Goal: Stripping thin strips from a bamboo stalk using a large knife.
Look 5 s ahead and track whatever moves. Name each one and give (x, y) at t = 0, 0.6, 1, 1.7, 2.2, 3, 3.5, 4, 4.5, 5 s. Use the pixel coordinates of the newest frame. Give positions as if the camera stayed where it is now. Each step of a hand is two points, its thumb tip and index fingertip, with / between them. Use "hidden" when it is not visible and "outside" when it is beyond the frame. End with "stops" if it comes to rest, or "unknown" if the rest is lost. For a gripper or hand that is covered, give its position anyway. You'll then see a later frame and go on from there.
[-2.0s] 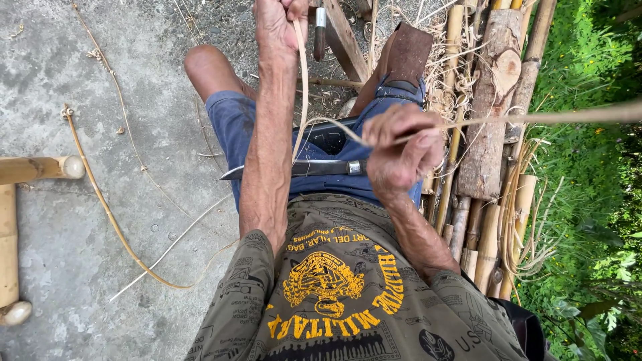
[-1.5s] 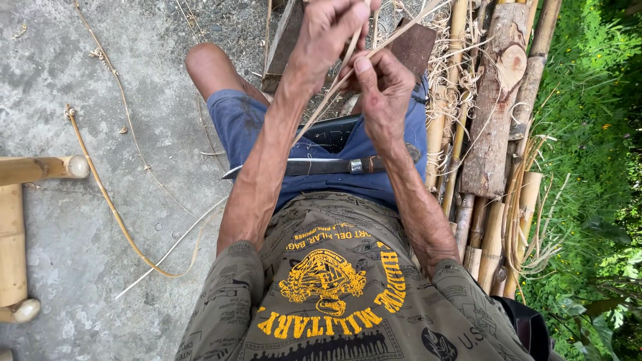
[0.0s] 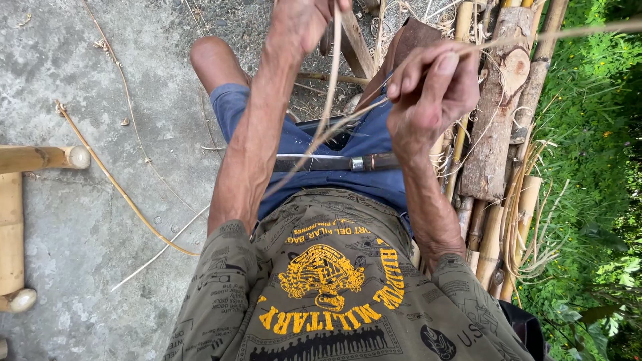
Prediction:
long thin bamboo strip: (327, 110) (384, 67) (383, 48) (337, 57) (337, 74) (374, 89) (364, 83) (337, 92) (327, 108) (300, 122)
left hand: outside (384, 56)/(394, 66) outside/(392, 10) outside outside/(369, 5) (410, 4)/(423, 33) (373, 9)/(386, 23) (348, 17)/(359, 29) (336, 18)/(346, 35) (324, 12)/(332, 23)
right hand: (443, 60)/(422, 64) (461, 14)/(454, 7) (422, 33)/(434, 30) (416, 67)/(397, 63) (420, 35)/(399, 40) outside (463, 21)/(436, 27) (400, 96)/(379, 103) (376, 140)/(360, 145) (415, 182)/(391, 176)

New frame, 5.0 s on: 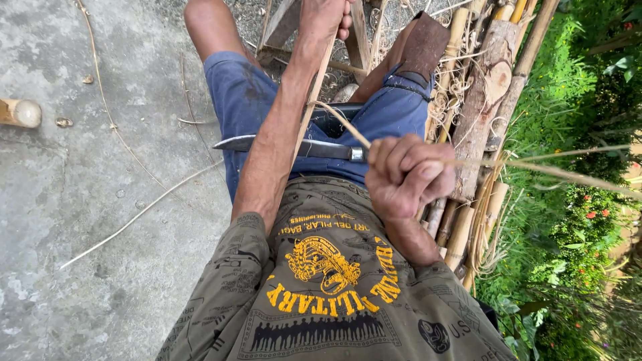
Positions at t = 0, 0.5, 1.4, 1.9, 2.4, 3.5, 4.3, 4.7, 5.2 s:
long thin bamboo strip: (313, 100) (349, 96) (349, 69) (318, 94) (322, 73) (316, 72) (345, 74) (356, 56) (380, 58)
left hand: outside/(353, 6) (386, 34)/(391, 48) outside outside unknown
right hand: (438, 171)/(412, 163) outside (415, 24)/(396, 27) (363, 136)/(349, 137) (340, 65)/(329, 65) (333, 118)/(331, 116) outside outside/(381, 6) (433, 14)/(414, 18)

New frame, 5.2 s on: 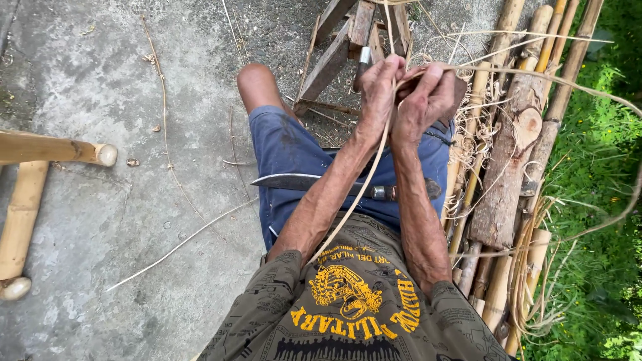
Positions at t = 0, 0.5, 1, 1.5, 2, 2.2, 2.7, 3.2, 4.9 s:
long thin bamboo strip: (391, 100) (376, 95) (375, 102) (366, 100) (330, 131) (321, 143) (350, 134) (351, 94) (342, 109)
left hand: (391, 55)/(404, 61) (387, 43)/(399, 56) (375, 37)/(386, 61) (366, 31)/(376, 50) (330, 31)/(331, 46) (313, 29)/(316, 44) (380, 60)/(390, 63) (359, 39)/(369, 51) (374, 46)/(373, 68)
right hand: (438, 64)/(421, 67) (414, 59)/(408, 55) (418, 52)/(398, 64) (423, 60)/(400, 63) (382, 186)/(366, 181) (413, 236)/(391, 234) (475, 52)/(448, 55) (390, 49)/(384, 47) (367, 68)/(358, 82)

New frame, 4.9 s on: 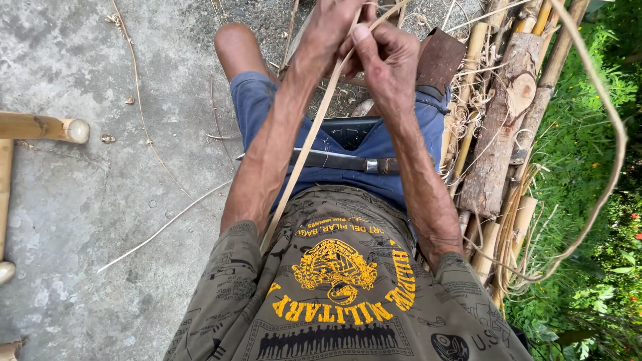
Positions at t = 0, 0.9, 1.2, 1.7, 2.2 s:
long thin bamboo strip: (334, 78) (328, 80) (318, 90) (299, 112) (331, 94)
left hand: (370, 1)/(368, 28) outside outside unknown
right hand: (361, 28)/(352, 45) (388, 67)/(369, 79) (330, 174)/(330, 177) (361, 232)/(367, 201) outside

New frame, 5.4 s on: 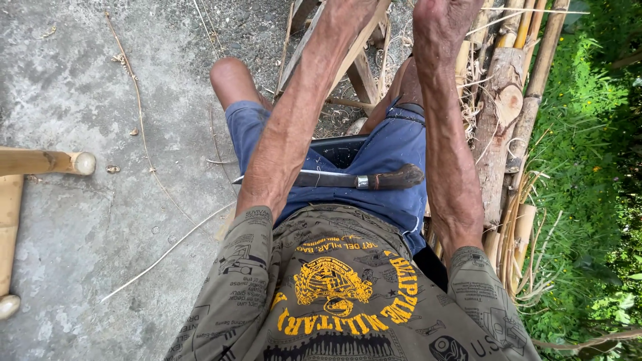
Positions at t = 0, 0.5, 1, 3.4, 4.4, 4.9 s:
long thin bamboo strip: (357, 48) (357, 63) (342, 72) (387, 66) (359, 78) (319, 78)
right hand: outside (400, 22)/(384, 29) (369, 65)/(356, 76) outside outside/(399, 6) (381, 104)/(386, 75)

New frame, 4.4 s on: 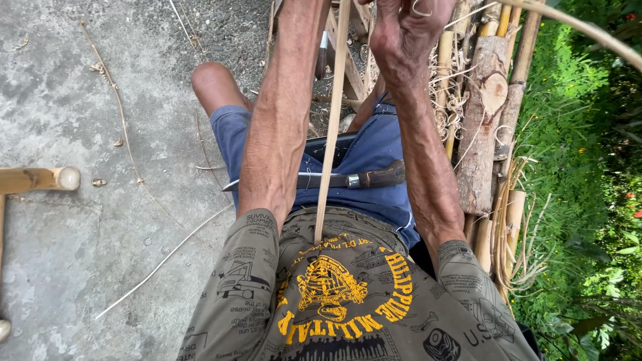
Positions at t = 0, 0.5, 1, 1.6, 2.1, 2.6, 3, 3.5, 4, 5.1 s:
long thin bamboo strip: (339, 70) (296, 71) (310, 64) (305, 81) (292, 133) (287, 142) (299, 136) (305, 151) (303, 171) (296, 72)
right hand: outside (361, 95)/(365, 65) (315, 32)/(312, 25) (310, 80)/(312, 86) (297, 160)/(301, 162) (380, 163)/(368, 159) (309, 141)/(307, 113) (318, 134)/(308, 139) (324, 226)/(322, 238) (348, 215)/(344, 228)

